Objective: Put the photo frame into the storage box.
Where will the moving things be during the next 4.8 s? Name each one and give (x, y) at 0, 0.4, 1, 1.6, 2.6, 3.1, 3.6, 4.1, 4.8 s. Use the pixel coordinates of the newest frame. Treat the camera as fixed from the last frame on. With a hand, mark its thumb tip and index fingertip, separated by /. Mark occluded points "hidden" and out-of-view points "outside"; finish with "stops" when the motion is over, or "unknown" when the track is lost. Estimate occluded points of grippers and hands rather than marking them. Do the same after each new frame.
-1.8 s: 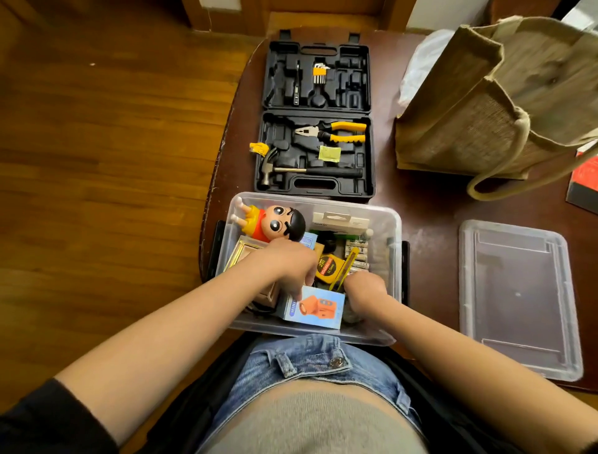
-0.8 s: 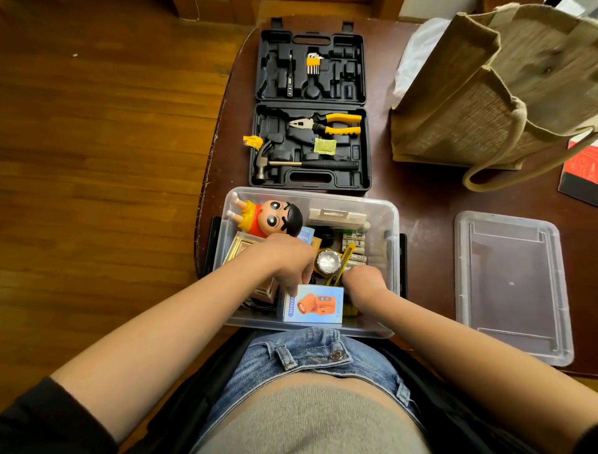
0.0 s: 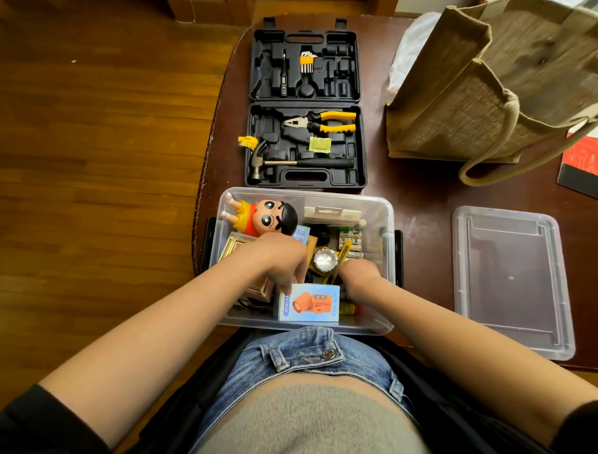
cartoon boy doll: (261, 217) (261, 217) (262, 218) (315, 244) (334, 266) stops
pink rose display box: (243, 260) (243, 260) (250, 266) (239, 268) (228, 263) (235, 258) (236, 255) (236, 259) (239, 270)
light blue flat packet: (300, 234) (300, 234) (300, 234) (300, 234) (251, 234) (257, 227) (255, 228) (251, 225) (258, 246)
left hand: (293, 290)/(305, 278) (297, 256)/(301, 255) (259, 229)/(260, 219) (263, 230)/(261, 221) (273, 238)/(263, 249) (281, 238)/(269, 234) (283, 240)/(267, 244) (281, 241)/(267, 245) (273, 233)/(262, 239)
right hand: (351, 281)/(349, 283) (330, 260)/(330, 253) (251, 220)/(277, 215) (324, 228)/(340, 228) (276, 229)/(286, 232) (260, 222)/(264, 231) (264, 217)/(268, 231) (264, 218)/(262, 228) (276, 211)/(272, 216)

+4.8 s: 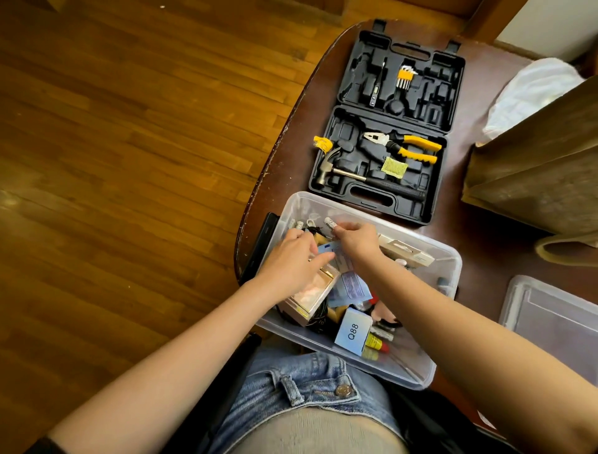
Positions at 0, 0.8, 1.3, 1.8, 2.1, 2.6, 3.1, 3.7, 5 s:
cartoon boy doll: (381, 311) (398, 302) (396, 271) (384, 278) (423, 298) (423, 298) (423, 298) (423, 298) (401, 283)
blue Q88 carton: (353, 331) (353, 331) (353, 331) (353, 331) (356, 338) (358, 324) (362, 298) (363, 258) (355, 320)
pink rose display box: (310, 294) (328, 311) stops
light blue flat packet: (347, 284) (412, 332) stops
yellow and red screwdriver: (376, 344) (376, 344) (376, 344) (376, 344) (376, 344) (376, 344) (376, 344) (364, 333) hidden
white battery: (332, 224) (416, 299) hidden hidden hidden hidden hidden hidden hidden
left hand: (332, 252)/(318, 253) (393, 275)/(392, 272) (365, 239)/(358, 249) (362, 239)/(373, 235) (379, 336)/(362, 311) (382, 320)/(368, 298) (377, 280)/(358, 278) (365, 244)/(354, 240) (369, 313)/(372, 295)
right hand: (335, 225)/(330, 229) (419, 307)/(415, 307) (400, 332)/(403, 324) (406, 319)/(399, 323) (392, 330)/(396, 328) (384, 323)/(380, 317) (383, 323)/(379, 313) (368, 323)/(371, 323) (409, 273)/(405, 279)

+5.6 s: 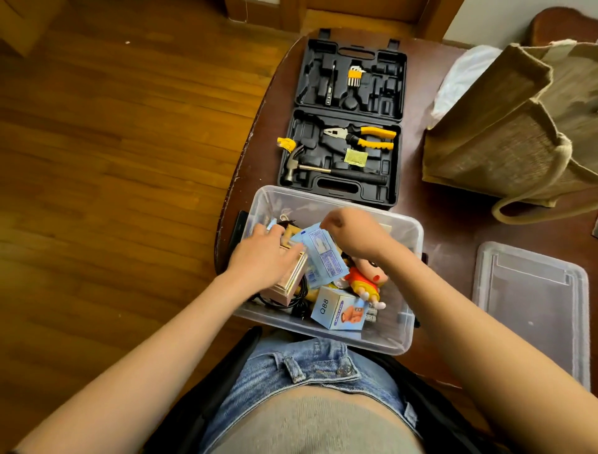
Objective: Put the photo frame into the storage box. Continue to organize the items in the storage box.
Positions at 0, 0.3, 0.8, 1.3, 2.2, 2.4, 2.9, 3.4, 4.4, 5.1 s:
cartoon boy doll: (366, 279) (366, 279) (366, 279) (366, 279) (366, 279) (366, 279) (366, 279) (366, 279) (368, 260) (340, 249)
pink rose display box: (284, 276) (285, 270) (281, 268) (276, 253) (264, 254) (266, 254) (263, 250) (277, 254) (290, 267) (290, 267)
light blue flat packet: (320, 255) (313, 239) stops
white battery: hidden hidden hidden hidden hidden hidden (271, 229) (313, 213) hidden hidden
left hand: (300, 241)/(281, 225) (307, 258)/(294, 224) (309, 256)/(296, 239) (305, 258)/(296, 240) (307, 237)/(302, 242) (310, 239)/(302, 246) (310, 245)/(297, 255) (305, 238)/(307, 230) (350, 270)/(359, 271) (320, 245)/(319, 241)
right hand: (332, 223)/(321, 228) (294, 224)/(283, 225) (294, 232)/(293, 227) (281, 238)/(275, 223) (279, 227)/(270, 217) (280, 224)/(270, 217) (279, 229)/(269, 227) (312, 217)/(311, 216) (390, 261)/(394, 270) (349, 282)/(351, 290)

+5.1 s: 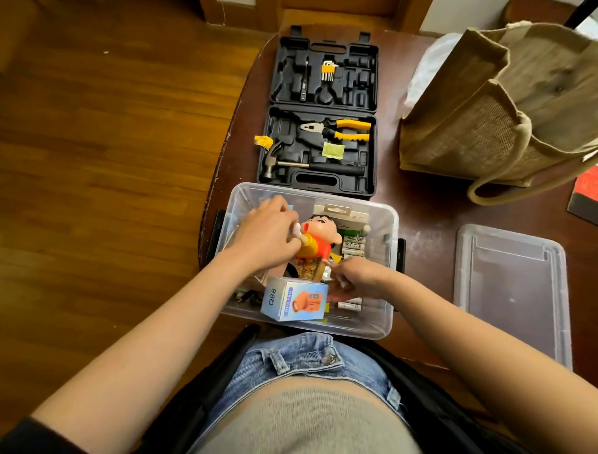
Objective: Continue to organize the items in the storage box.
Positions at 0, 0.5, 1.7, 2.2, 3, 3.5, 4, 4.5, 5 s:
cartoon boy doll: (317, 240) (347, 256) (336, 241) (317, 227) (316, 226) (316, 227) (315, 225) (315, 227) (316, 233)
yellow utility knife: hidden hidden (341, 285) (341, 285) (336, 284) (338, 290) (338, 290) (338, 290) (336, 296)
wooden photo frame: (308, 269) (316, 259) (312, 256) (306, 267) stops
left hand: (297, 237)/(296, 233) (319, 280)/(308, 259) (324, 273)/(320, 239) (323, 245)/(326, 211) (316, 239)/(315, 206) (317, 241)/(315, 210) (316, 239)/(314, 204) (316, 239)/(314, 206) (315, 246)/(313, 217)
right hand: (330, 272)/(332, 279) (347, 303)/(349, 300) (344, 228)/(348, 244) (322, 255)/(333, 262) (342, 290)/(338, 287) (343, 266)/(335, 238) (346, 268)/(339, 243) (351, 267)/(346, 267) (344, 289)/(335, 292)

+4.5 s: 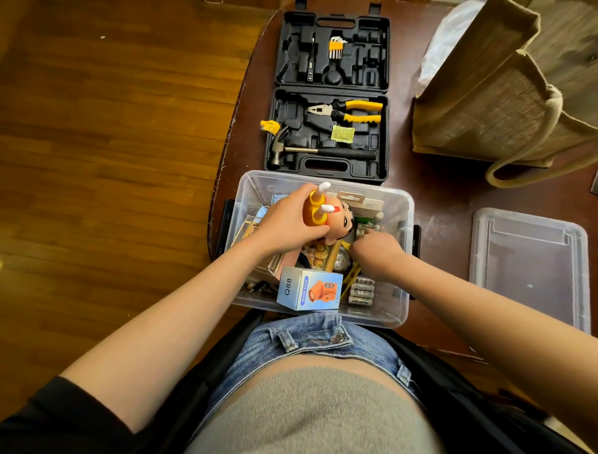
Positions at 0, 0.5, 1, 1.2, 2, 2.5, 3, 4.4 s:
cartoon boy doll: (328, 215) (330, 222) (320, 242) (318, 243) (355, 249) (360, 230) stops
pink rose display box: (263, 253) (263, 253) (263, 253) (267, 252) (286, 219) (273, 210) (253, 218) (254, 209)
yellow utility knife: (350, 278) (349, 285) (364, 270) stops
coiled black cable: hidden hidden (269, 280) (269, 280) (269, 280) (269, 280) (278, 260) (311, 248)
white charger plug: hidden hidden hidden (253, 281) (253, 281) (253, 281) (246, 275) (310, 255)
wooden photo frame: (320, 256) (320, 256) (320, 256) (320, 256) (320, 256) (320, 256) (320, 256) (319, 237)
left hand: (329, 228)/(325, 194) (328, 235)/(326, 205) (315, 255)/(313, 207) (297, 254)/(276, 202) (302, 230)/(300, 174) (301, 207)/(285, 169) (270, 240)/(267, 197) (262, 220)/(274, 184)
right hand: (364, 255)/(359, 255) (357, 277)/(348, 280) (328, 219)/(330, 234) (331, 219)/(328, 230) (358, 225)/(355, 229) (325, 229)/(318, 226) (261, 278)/(251, 254) (250, 252)/(241, 237)

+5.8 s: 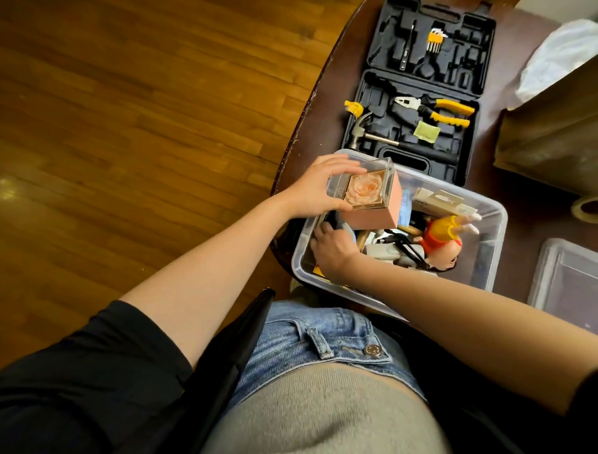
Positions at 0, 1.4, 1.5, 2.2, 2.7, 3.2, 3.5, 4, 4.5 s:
cartoon boy doll: (443, 240) (443, 240) (443, 240) (443, 226) (412, 205) stops
pink rose display box: (369, 194) (427, 188) (449, 192) (457, 209) stops
white battery: hidden (404, 244) (434, 248) hidden hidden hidden hidden hidden hidden
left hand: (351, 205)/(363, 166) (403, 201)/(402, 169) (427, 207)/(431, 186) (452, 206)/(449, 206) (398, 175)/(397, 186) (400, 178)/(400, 180) stops
right hand: (316, 250)/(314, 232) (401, 246)/(393, 244) (432, 248)/(423, 245) (467, 266)/(470, 272) (452, 244)/(439, 240) (444, 239)/(432, 232) (439, 256)/(436, 242) (444, 245)/(432, 244) (437, 254)/(429, 225)

